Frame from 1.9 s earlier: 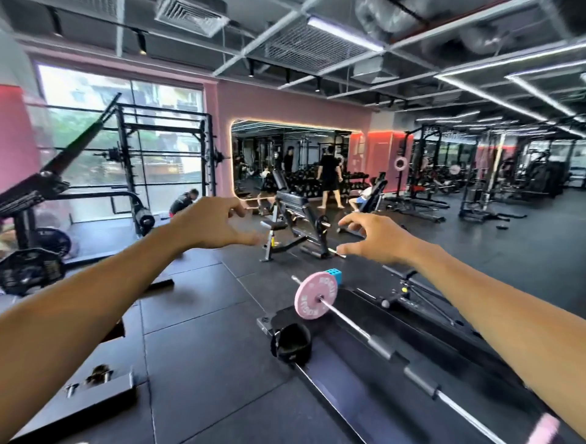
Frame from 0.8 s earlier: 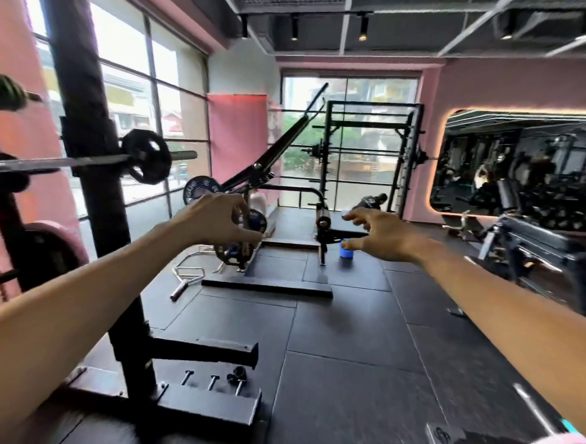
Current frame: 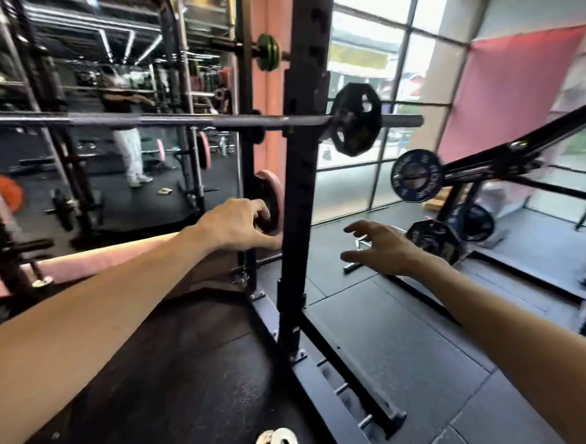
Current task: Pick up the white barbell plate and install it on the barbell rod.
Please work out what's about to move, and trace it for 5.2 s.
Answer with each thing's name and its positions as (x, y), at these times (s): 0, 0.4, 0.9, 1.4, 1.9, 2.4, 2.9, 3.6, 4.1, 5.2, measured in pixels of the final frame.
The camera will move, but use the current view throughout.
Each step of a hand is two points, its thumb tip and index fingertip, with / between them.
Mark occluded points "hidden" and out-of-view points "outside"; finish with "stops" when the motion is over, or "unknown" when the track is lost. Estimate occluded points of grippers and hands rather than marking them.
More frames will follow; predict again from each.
white Rogue 0.5 kg plate: (285, 438) (285, 438) (285, 438) (285, 438) outside (276, 415) (276, 340) (292, 226) (307, 154) (253, 93)
left hand: (280, 242)/(267, 218) (255, 235)/(247, 222) (274, 301)/(268, 291) (273, 414)/(267, 403) outside/(275, 443) (265, 415)/(266, 411) (266, 342)/(266, 338) (279, 226)/(278, 223) (290, 157)/(290, 152) (228, 98)/(228, 88)
right hand: (332, 255)/(335, 230) (291, 240)/(296, 225) (296, 303)/(299, 292) (285, 407)/(288, 396) outside/(292, 439) (284, 414)/(285, 413) (285, 342)/(287, 340) (304, 227)/(306, 225) (321, 157)/(323, 155) (269, 97)/(271, 96)

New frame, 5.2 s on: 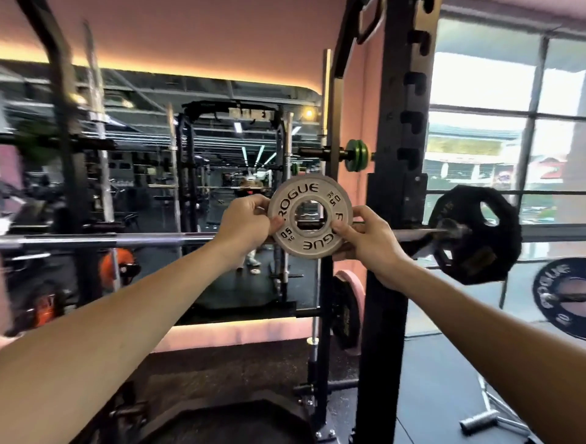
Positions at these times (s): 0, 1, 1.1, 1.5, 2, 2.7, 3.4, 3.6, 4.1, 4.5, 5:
white Rogue 0.5 kg plate: (310, 215) hidden hidden hidden hidden hidden outside outside outside outside outside

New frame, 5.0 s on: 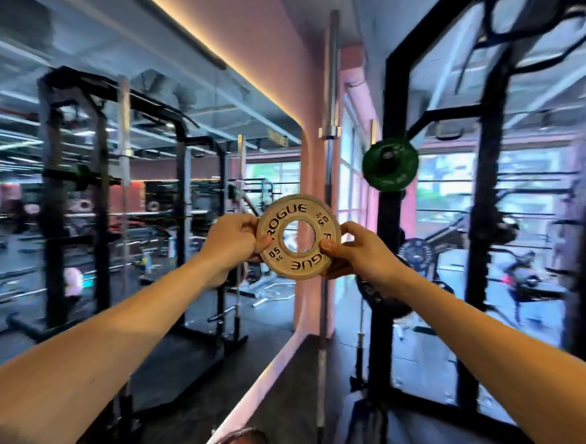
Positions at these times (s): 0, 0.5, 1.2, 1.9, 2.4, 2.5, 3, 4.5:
white Rogue 0.5 kg plate: (299, 236) (378, 228) (390, 158) (386, 163) (387, 164) (386, 164) (385, 165) hidden
left hand: (271, 243)/(275, 233) (352, 233)/(355, 225) (366, 164)/(370, 156) (368, 168)/(371, 163) (373, 173)/(372, 170) (377, 182)/(372, 181) (445, 237)/(441, 229) unknown
right hand: (325, 244)/(335, 240) (404, 238)/(413, 238) (409, 163)/(417, 162) (402, 165)/(406, 166) (401, 171)/(404, 176) (401, 179)/(407, 182) (463, 231)/(476, 231) unknown

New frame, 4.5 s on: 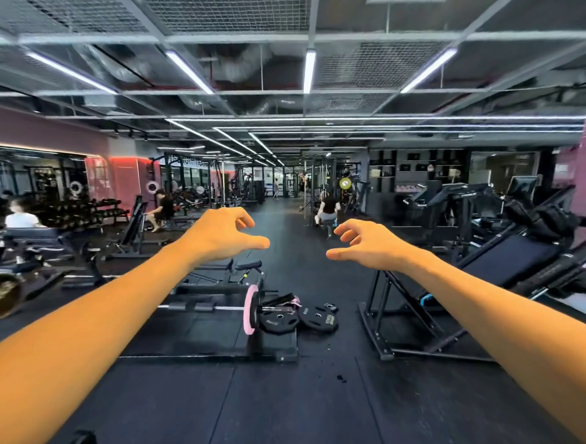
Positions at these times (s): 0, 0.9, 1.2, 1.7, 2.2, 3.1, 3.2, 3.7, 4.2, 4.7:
left hand: (271, 241)/(257, 228) (241, 207)/(232, 202) (208, 207)/(199, 203) (149, 204)/(138, 201) (82, 207)/(65, 204) outside outside outside outside outside
right hand: (326, 252)/(333, 233) (266, 210)/(267, 203) (229, 209)/(229, 204) (166, 207)/(164, 203) (98, 209)/(92, 204) outside outside outside outside outside

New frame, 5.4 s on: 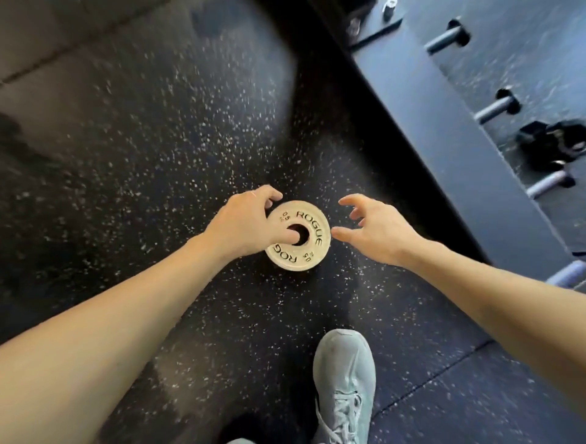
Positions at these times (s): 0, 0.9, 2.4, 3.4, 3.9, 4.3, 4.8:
white Rogue 0.5 kg plate: (298, 235) (300, 207) hidden hidden hidden hidden hidden
left hand: (301, 235)/(284, 195) (287, 201)/(261, 176) unknown
right hand: (329, 229)/(338, 199) (320, 214)/(330, 196) unknown

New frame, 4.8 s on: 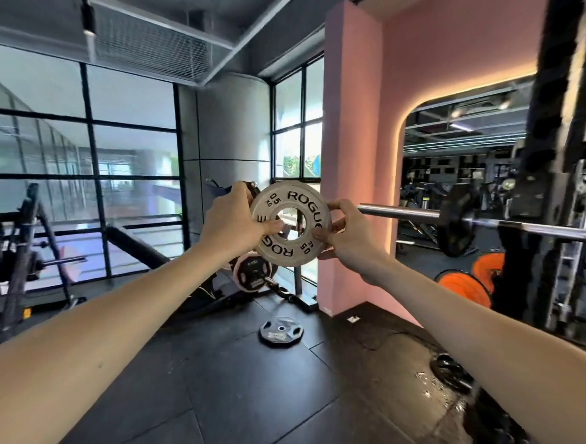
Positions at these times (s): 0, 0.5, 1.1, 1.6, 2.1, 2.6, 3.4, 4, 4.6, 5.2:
white Rogue 0.5 kg plate: (290, 222) (262, 202) (268, 193) (295, 193) (328, 189) (361, 189) (429, 190) (464, 192) (467, 181) (487, 157)
left hand: (287, 224)/(253, 206) (259, 203)/(240, 191) (265, 193)/(258, 188) (291, 193)/(286, 188) (325, 188)/(321, 185) (359, 188)/(356, 185) (427, 190)/(426, 187) (465, 193)/(466, 189) (468, 180)/(473, 176) (486, 158)/(491, 152)
right hand: (315, 231)/(322, 211) (277, 205)/(281, 194) (277, 195)/(280, 188) (301, 195)/(303, 190) (333, 191)/(336, 186) (365, 191)/(368, 186) (432, 192)/(437, 187) (462, 195)/(463, 189) (464, 183)/(466, 177) (484, 159)/(486, 148)

